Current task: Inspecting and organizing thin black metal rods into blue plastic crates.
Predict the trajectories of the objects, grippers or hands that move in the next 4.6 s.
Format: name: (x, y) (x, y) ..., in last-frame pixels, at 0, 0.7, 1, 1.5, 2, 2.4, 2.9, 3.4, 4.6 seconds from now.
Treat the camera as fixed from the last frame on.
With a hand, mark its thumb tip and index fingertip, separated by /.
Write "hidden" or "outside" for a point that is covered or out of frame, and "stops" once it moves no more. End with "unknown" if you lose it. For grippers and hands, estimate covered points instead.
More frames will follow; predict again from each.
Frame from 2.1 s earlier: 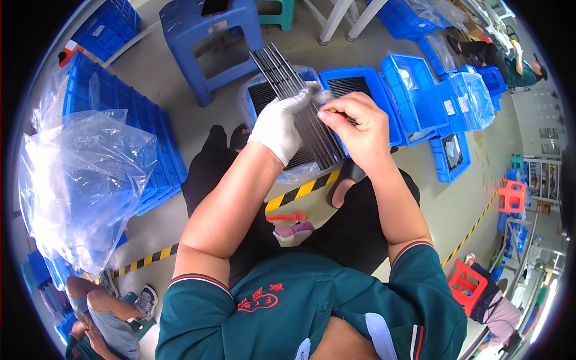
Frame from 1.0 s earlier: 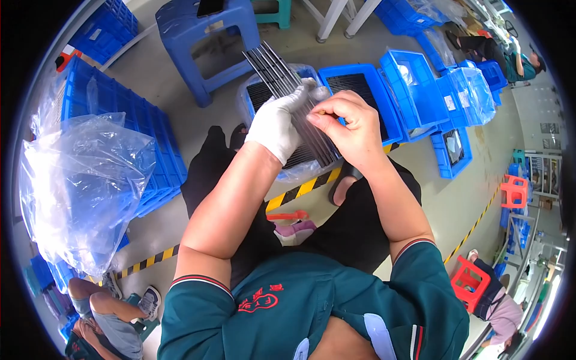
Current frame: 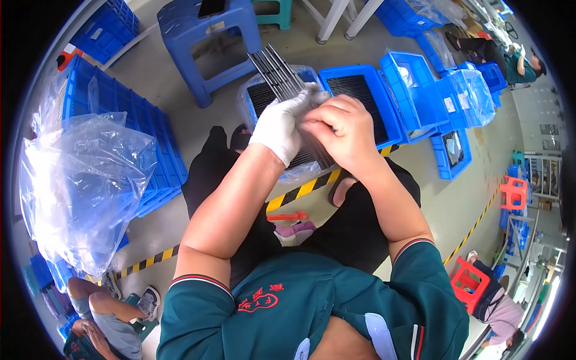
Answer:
bundle of thin black rods: (293, 105) (295, 106) (291, 118) (315, 150) (364, 128) (367, 148) (371, 144) hidden hidden
small thin blade tool: (304, 121) (304, 123) (319, 125) (379, 196) (417, 208) (428, 197) (428, 198) (424, 206) (408, 203)
left hand: (306, 90)/(313, 87) (305, 94)/(311, 89) (305, 111)/(310, 111) (326, 151)/(324, 149) (369, 134)/(367, 133) (365, 147)/(361, 144) (368, 144)/(367, 139) (360, 155)/(363, 149) (283, 121)/(281, 119)
right hand: (309, 125)/(314, 120) (304, 128)/(307, 122) (318, 133)/(325, 128) (380, 201)/(387, 196) (416, 215)/(422, 203) (431, 201)/(430, 196) (433, 203)/(431, 197) (423, 212)/(426, 202) (407, 212)/(411, 197)

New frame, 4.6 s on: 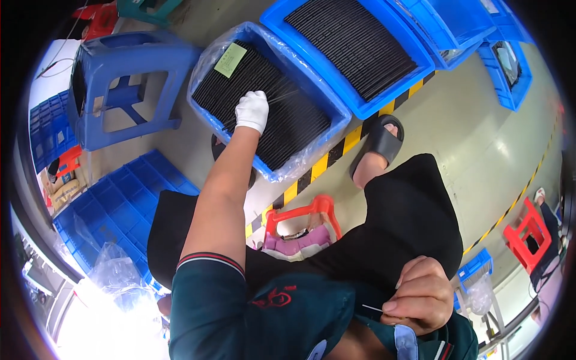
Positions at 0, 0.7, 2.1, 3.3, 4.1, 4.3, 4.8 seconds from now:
bundle of thin black rods: (256, 103) (280, 152) (151, 202) (227, 259) (240, 261) (240, 263) (243, 266)
small thin blade tool: (379, 310) (353, 277) hidden hidden hidden hidden hidden
left hand: (258, 100)/(255, 98) (283, 150)/(297, 134) (125, 196)/(119, 176) (236, 281)/(253, 247) (242, 288)/(268, 255) (242, 293)/(270, 260) (243, 296)/(275, 263)
right hand: (373, 322)/(384, 307) (358, 279)/(366, 275) (209, 177)/(200, 172) (174, 229)/(177, 182) (190, 216)/(188, 178) (184, 219)/(182, 166) (182, 213)/(177, 166)

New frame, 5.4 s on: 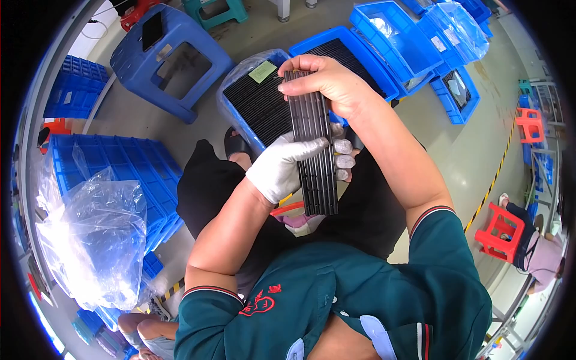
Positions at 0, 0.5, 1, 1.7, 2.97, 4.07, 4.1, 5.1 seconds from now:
bundle of thin black rods: (313, 142) (304, 135) (304, 134) (301, 134) (282, 126) (280, 124) stops
small thin blade tool: hidden hidden hidden hidden (299, 84) (292, 88) (291, 88) (284, 96)
left hand: (323, 140)/(340, 127) (317, 130)/(328, 120) (316, 131)/(328, 119) (313, 133)/(325, 117) (299, 121)/(305, 107) (294, 118)/(299, 103) stops
right hand: (283, 89)/(279, 74) (288, 86)/(286, 74) (287, 86)/(284, 76) (291, 83)/(287, 75) (303, 84)/(296, 80) (297, 94)/(297, 88) (295, 94)/(295, 88) (288, 101)/(287, 94)

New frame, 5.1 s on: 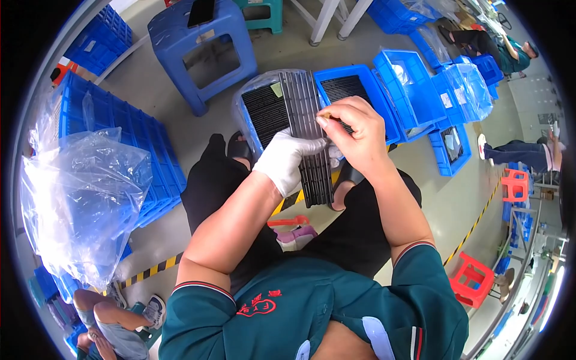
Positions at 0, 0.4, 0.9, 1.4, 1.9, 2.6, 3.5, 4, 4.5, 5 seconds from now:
small thin blade tool: (322, 116) (319, 119) (315, 122) (314, 123) (315, 120) hidden (318, 114) (308, 122) (310, 116) (304, 122)
right hand: (324, 121)/(326, 115) (318, 129)/(318, 124) (318, 127)/(321, 124) (319, 125)/(322, 126) (323, 120)/(322, 119) (315, 123)/(315, 119) (320, 118)/(321, 114) (311, 124)/(314, 123) (309, 120)/(313, 117) (309, 125)/(311, 123)

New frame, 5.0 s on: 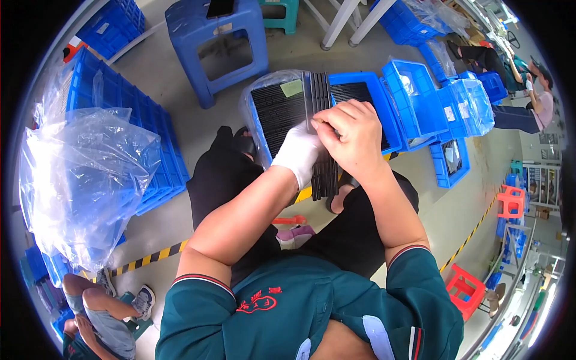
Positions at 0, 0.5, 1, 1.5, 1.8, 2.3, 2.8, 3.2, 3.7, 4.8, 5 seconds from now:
bundle of thin black rods: (321, 135) (322, 134) (321, 135) (325, 134) (315, 131) (295, 119) stops
small thin blade tool: (317, 121) (319, 120) (323, 113) (318, 124) (336, 111) (330, 120) (322, 126) (324, 123) hidden (318, 124) (317, 124)
left hand: (331, 129)/(333, 128) (331, 129)/(333, 128) (333, 134)/(335, 122) (332, 130)/(334, 130) (330, 122)/(332, 116) (300, 100)/(308, 97) (303, 103)/(309, 97) (301, 103)/(310, 98) (302, 104)/(305, 100) stops
right hand: (321, 124)/(324, 123) (323, 124)/(325, 124) (323, 118)/(324, 114) (321, 126)/(323, 124) (335, 115)/(338, 111) (330, 125)/(331, 120) (324, 129)/(327, 126) (326, 126)/(327, 122) (317, 132)/(321, 131) (320, 128)/(322, 125) (319, 128)/(321, 125)

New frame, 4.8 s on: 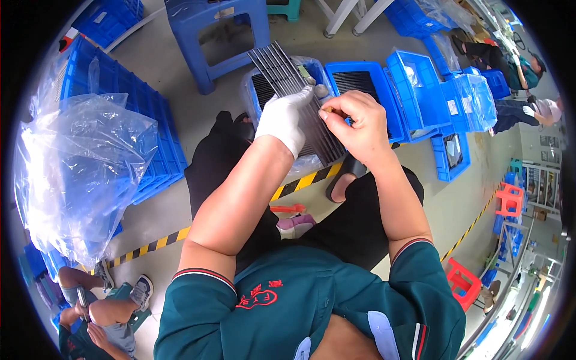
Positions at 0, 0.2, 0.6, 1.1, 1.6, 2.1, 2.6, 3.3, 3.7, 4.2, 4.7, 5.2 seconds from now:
small thin blade tool: (325, 110) (324, 111) (327, 110) (330, 109) (321, 112) (318, 115) (319, 114) (319, 113) (316, 117) (322, 113) (318, 115) (314, 117)
right hand: (326, 114)/(329, 112) (326, 114)/(328, 111) (324, 120)/(323, 117) (329, 113)/(332, 109) (322, 115)/(324, 111) (321, 117)/(324, 114) (320, 122)/(320, 119) (322, 117)/(323, 113) (321, 120)/(320, 117) (322, 117)/(324, 113) (315, 124)/(315, 118) (315, 122)/(317, 117)

